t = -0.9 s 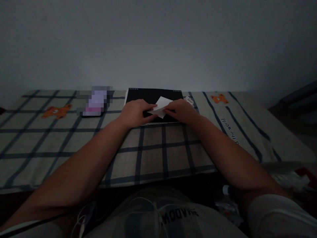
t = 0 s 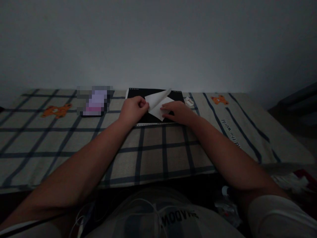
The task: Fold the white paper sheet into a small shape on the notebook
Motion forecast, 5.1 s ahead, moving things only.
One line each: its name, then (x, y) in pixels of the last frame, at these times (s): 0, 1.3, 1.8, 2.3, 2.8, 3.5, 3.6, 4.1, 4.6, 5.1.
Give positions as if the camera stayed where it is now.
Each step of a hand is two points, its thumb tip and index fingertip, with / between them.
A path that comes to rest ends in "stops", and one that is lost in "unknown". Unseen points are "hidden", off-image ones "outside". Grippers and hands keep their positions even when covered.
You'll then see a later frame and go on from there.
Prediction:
left hand: (147, 105)/(146, 106) (154, 123)/(155, 117) (151, 114)/(151, 118) (154, 109)/(152, 100) (155, 111)/(154, 104) stops
right hand: (163, 116)/(160, 111) (164, 121)/(161, 119) (164, 114)/(166, 118) (160, 107)/(163, 113) (164, 109)/(159, 109) (164, 117)/(159, 112) stops

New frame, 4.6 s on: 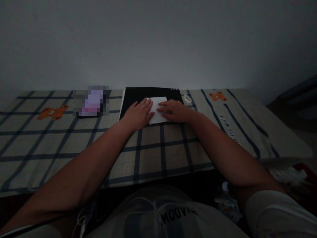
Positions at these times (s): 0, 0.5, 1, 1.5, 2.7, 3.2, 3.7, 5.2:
left hand: (153, 112)/(153, 103) (153, 112)/(152, 102) (154, 113)/(152, 102) (154, 113)/(153, 103) (152, 110)/(152, 101) (148, 109)/(150, 105) (151, 124)/(151, 103) (149, 109)/(148, 105)

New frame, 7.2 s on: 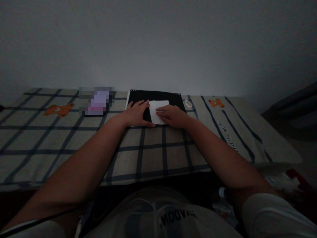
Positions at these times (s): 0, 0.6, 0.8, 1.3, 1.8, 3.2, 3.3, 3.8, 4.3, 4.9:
left hand: (154, 126)/(151, 104) (154, 115)/(157, 110) (153, 115)/(158, 110) (151, 115)/(156, 111) (151, 112)/(155, 109) (150, 117)/(152, 111) (150, 116)/(153, 111) (151, 121)/(151, 115) (148, 117)/(145, 118) (149, 104)/(149, 104)
right hand: (161, 118)/(155, 115) (160, 117)/(156, 115) (159, 117)/(154, 108) (160, 118)/(160, 107) (166, 115)/(161, 109) (162, 125)/(159, 116) (162, 125)/(159, 116) (164, 119)/(162, 120) (164, 119)/(162, 122) (161, 112)/(162, 115)

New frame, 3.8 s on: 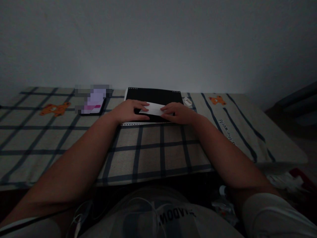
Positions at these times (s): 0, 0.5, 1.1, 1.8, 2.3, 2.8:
left hand: (149, 120)/(149, 113) (146, 116)/(143, 117) (147, 103)/(147, 102) (149, 108)/(148, 102) (148, 109)/(148, 105) (150, 108)/(151, 105)
right hand: (162, 117)/(161, 119) (162, 118)/(161, 120) (160, 111)/(161, 113) (155, 115)/(159, 120) (156, 114)/(156, 119) (160, 115)/(154, 111)

